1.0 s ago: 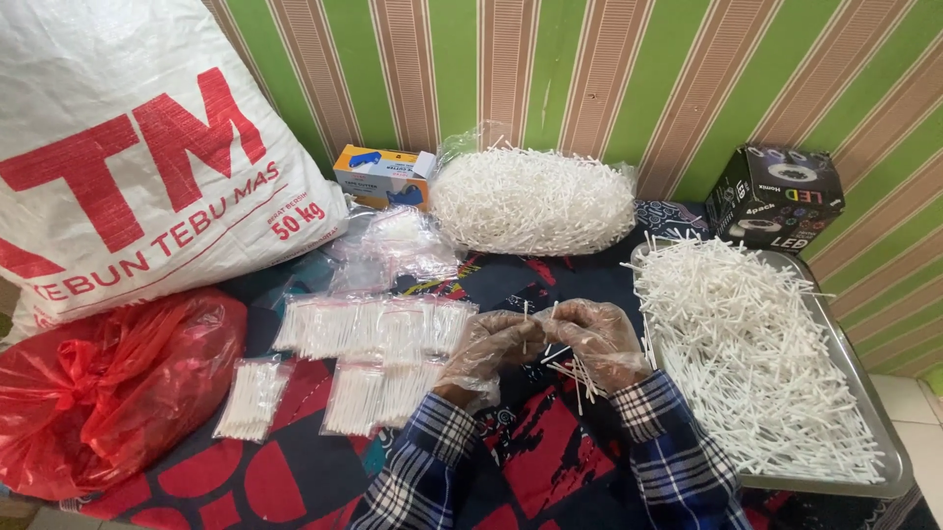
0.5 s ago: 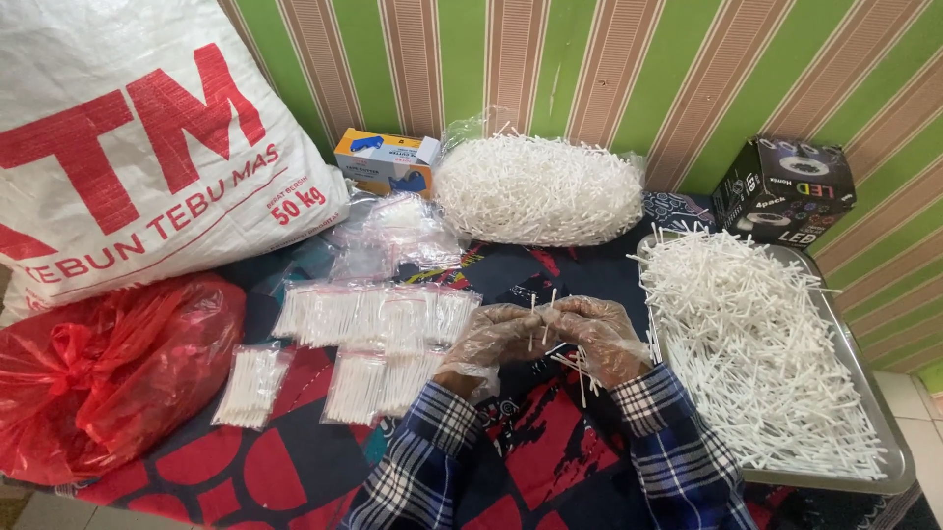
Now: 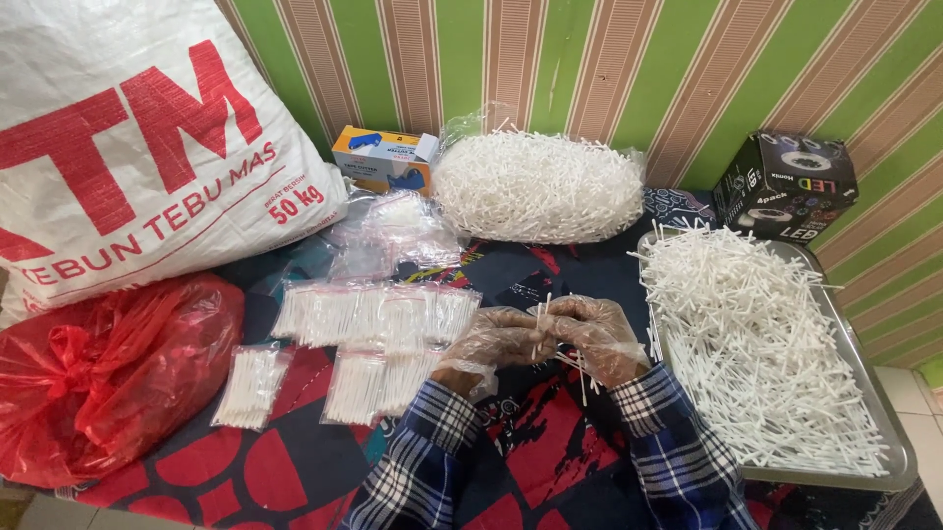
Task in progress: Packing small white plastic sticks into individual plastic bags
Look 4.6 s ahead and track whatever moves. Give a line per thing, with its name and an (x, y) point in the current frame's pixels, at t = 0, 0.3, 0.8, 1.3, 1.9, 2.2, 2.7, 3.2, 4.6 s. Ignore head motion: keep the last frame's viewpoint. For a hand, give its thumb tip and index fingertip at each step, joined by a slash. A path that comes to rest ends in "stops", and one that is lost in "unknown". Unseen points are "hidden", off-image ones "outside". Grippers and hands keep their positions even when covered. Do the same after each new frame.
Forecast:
small bunch of white plastic sticks: (538, 325) (539, 321) (539, 337) (517, 309) (515, 309) (527, 318) (538, 330) (539, 328) (517, 304)
white plastic stick: hidden hidden hidden (570, 314) (581, 322) (562, 332) (547, 336) hidden hidden
white plastic stick: hidden hidden hidden hidden (572, 327) (572, 327) (572, 327) (572, 327) (552, 322)
left hand: (549, 331)/(550, 321) (546, 332)/(548, 323) (547, 336)/(547, 325) (525, 311)/(525, 302) (522, 311)/(522, 305) (535, 320)/(532, 314) (547, 333)/(546, 325) (547, 333)/(546, 323) (532, 311)/(531, 302)
right hand: (536, 320)/(537, 313) (558, 290)/(552, 288) (546, 308)/(541, 293) (565, 331)/(577, 323) (571, 311)/(571, 302) (559, 311)/(555, 298) (544, 320)/(543, 312) (578, 286)/(570, 283) (590, 321)/(574, 319)

